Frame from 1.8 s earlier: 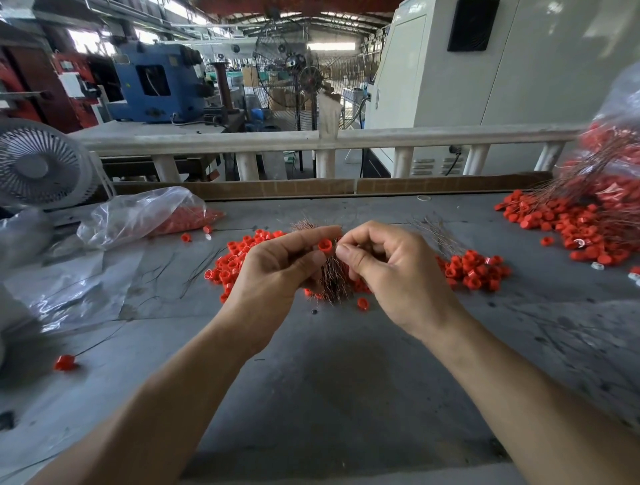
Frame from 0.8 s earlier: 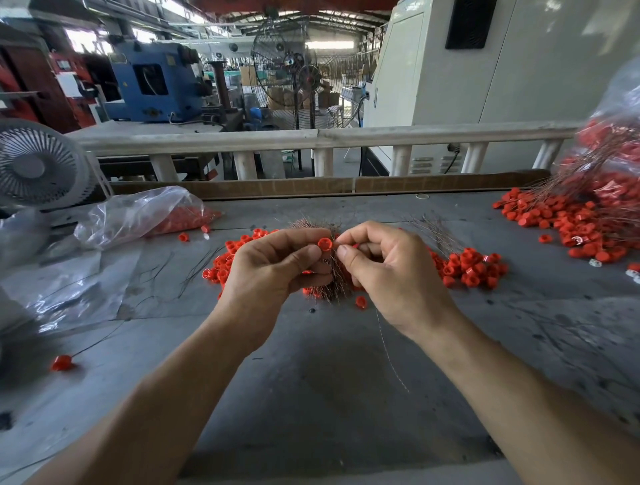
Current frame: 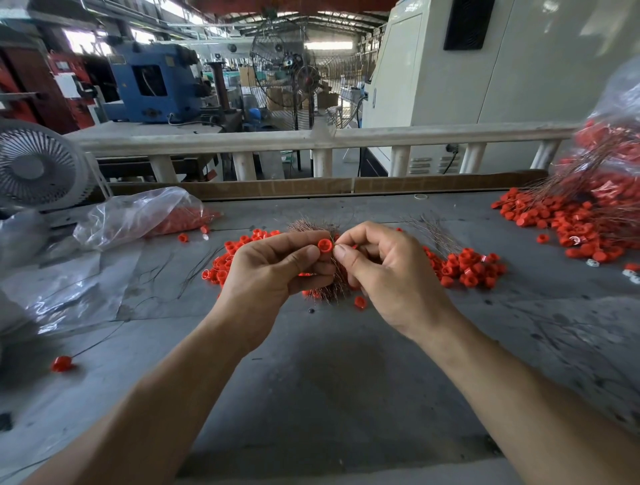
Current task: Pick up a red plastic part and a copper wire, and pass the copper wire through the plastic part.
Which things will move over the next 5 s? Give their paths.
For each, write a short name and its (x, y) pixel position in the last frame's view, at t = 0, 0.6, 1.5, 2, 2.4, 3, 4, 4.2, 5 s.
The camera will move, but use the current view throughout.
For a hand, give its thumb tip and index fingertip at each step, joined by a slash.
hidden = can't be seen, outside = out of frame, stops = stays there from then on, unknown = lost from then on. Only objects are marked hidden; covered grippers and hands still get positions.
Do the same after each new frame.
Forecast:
small red plastic insert: hidden hidden hidden (361, 244) (337, 245) (336, 239) hidden hidden hidden
left hand: (312, 253)/(324, 239) (312, 247)/(323, 238) (314, 244)/(323, 241) (314, 247)/(323, 243) (313, 245)/(324, 242) (315, 246)/(324, 241) (320, 252)/(329, 246) (321, 253)/(328, 247) (320, 252)/(328, 252)
right hand: (338, 248)/(337, 257) (338, 257)/(326, 248) (369, 275)/(357, 274) (366, 246)/(363, 243) (346, 244)/(338, 241) (342, 242)/(338, 239) (341, 248)/(336, 245) (340, 248)/(335, 244) (323, 253)/(330, 246)

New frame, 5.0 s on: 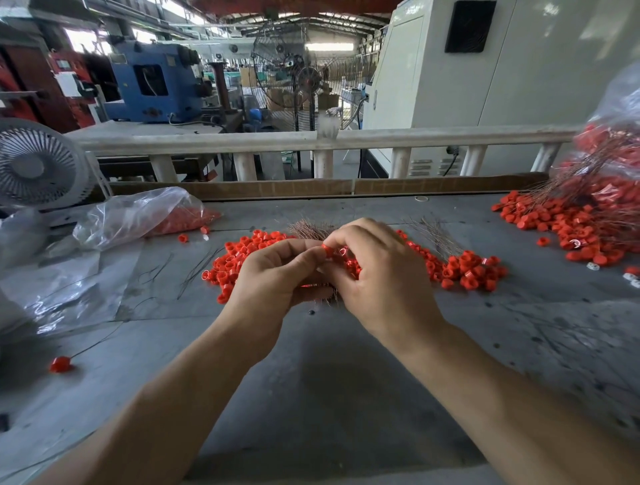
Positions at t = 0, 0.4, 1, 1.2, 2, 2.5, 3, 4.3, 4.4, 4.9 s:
left hand: (320, 253)/(328, 254) (317, 255)/(326, 257) (322, 254)/(330, 262) (322, 255)/(330, 262) (321, 263)/(326, 272) (312, 253)/(319, 261) (309, 250)/(320, 251) (283, 244)/(289, 243) (283, 246)/(291, 242) (289, 263)/(300, 260)
right hand: (324, 254)/(331, 248) (330, 252)/(338, 253) (330, 252)/(340, 256) (331, 251)/(341, 257) (332, 257)/(340, 264) (318, 258)/(324, 250) (322, 261)/(319, 243) (331, 269)/(329, 263) (350, 255)/(350, 249) (457, 247)/(458, 251)

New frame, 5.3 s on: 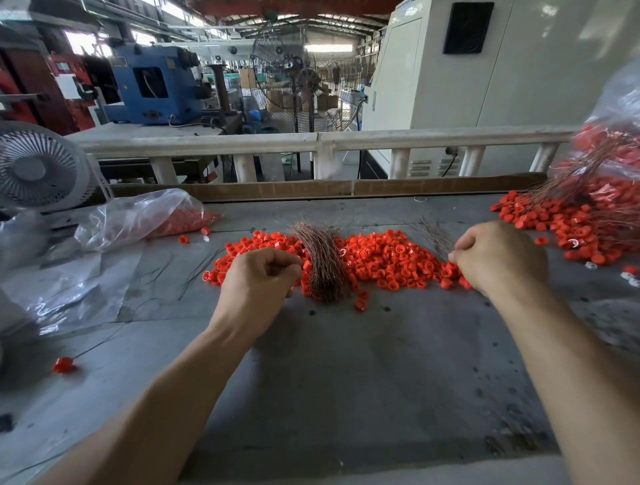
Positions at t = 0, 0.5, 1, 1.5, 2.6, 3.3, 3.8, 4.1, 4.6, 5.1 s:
red plastic cap: hidden hidden hidden hidden hidden hidden hidden hidden (276, 268) (309, 247)
left hand: (297, 269)/(303, 265) (303, 274)/(307, 271) (310, 283)/(311, 275) (311, 285)/(316, 279) (317, 280)/(314, 279) (308, 268)/(306, 281) (287, 260)/(287, 273) (282, 273)/(288, 267) (290, 266)/(289, 260) (319, 262)/(313, 241)
right hand: (454, 255)/(455, 255) (452, 241)/(456, 237) (327, 270)/(331, 262) (321, 263)/(330, 265) (323, 277)/(324, 273) (325, 268)/(316, 252) (332, 253)/(334, 254) (333, 243)/(330, 243) (339, 245)/(331, 242) (339, 243)/(333, 242)

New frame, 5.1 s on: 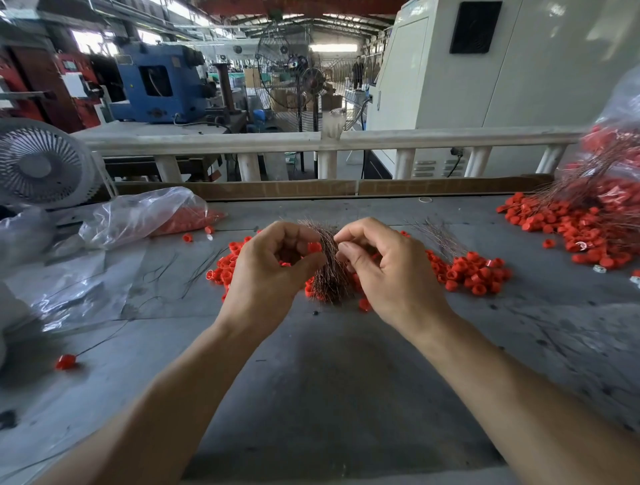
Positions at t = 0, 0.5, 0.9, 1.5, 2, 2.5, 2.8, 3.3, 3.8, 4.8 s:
red plastic cap: (314, 247) (321, 245) (320, 244) (327, 243) (325, 240) (329, 242) (312, 229) (317, 236) (323, 238) (337, 251)
thin copper wire: (333, 243) (332, 246) (330, 248) (336, 247) (335, 245) (339, 248) (352, 230) hidden hidden hidden
small red plastic insert: hidden hidden hidden hidden hidden hidden hidden hidden (361, 243) (339, 248)
left hand: (323, 262)/(318, 241) (321, 260)/(331, 237) (318, 257)/(332, 233) (315, 252)/(327, 237) (317, 248)/(329, 234) (320, 247)/(332, 236) (306, 237)/(310, 228) (311, 243)/(314, 233) (317, 245)/(321, 238) (331, 260)/(338, 246)
right hand: (344, 244)/(338, 242) (341, 245)/(334, 245) (338, 246)/(331, 247) (343, 248)/(336, 249) (347, 247)/(334, 242) (338, 254)/(329, 232) (380, 238)/(376, 229) (372, 282)/(390, 285) (364, 246)/(366, 246) (346, 255)/(343, 253)

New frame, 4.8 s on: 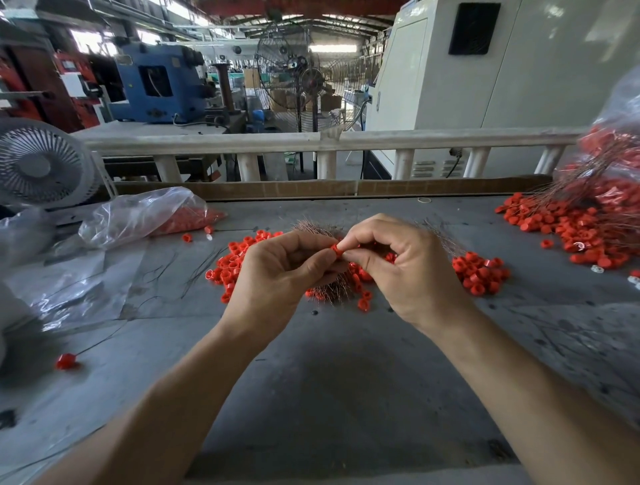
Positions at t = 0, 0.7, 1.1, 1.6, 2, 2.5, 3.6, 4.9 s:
left hand: (330, 258)/(337, 245) (327, 256)/(334, 244) (330, 256)/(337, 239) (323, 250)/(331, 248) (322, 250)/(333, 250) (317, 247)/(337, 256) (321, 250)/(321, 253) (299, 251)/(307, 251)
right hand: (345, 253)/(342, 252) (339, 252)/(337, 248) (340, 253)/(336, 249) (333, 249)/(338, 246) (336, 245)/(343, 247) (336, 237)/(338, 239) (323, 255)/(327, 250) (405, 234)/(402, 232)

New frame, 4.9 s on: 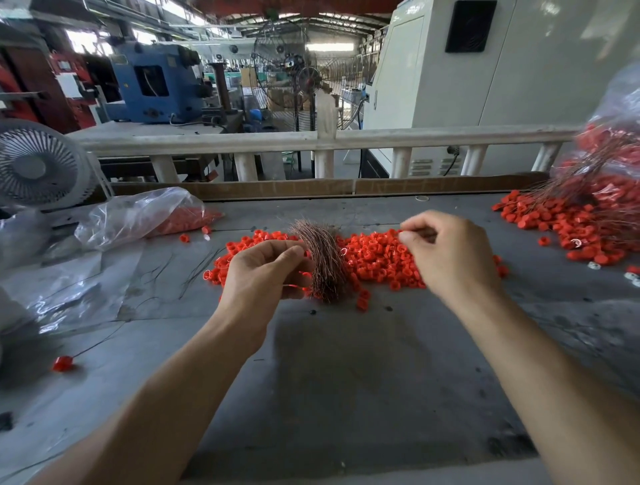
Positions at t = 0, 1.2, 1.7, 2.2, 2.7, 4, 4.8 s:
left hand: (297, 251)/(305, 251) (317, 284)/(311, 290) (330, 258)/(325, 272) (289, 269)/(296, 266) (297, 278)/(292, 271) (324, 255)/(334, 230) (318, 251)/(329, 231)
right hand: (403, 233)/(400, 230) (382, 252)/(381, 261) (328, 268)/(325, 264) (402, 196)/(392, 194) (383, 215)/(371, 213) (337, 247)/(333, 251) (341, 247)/(338, 253)

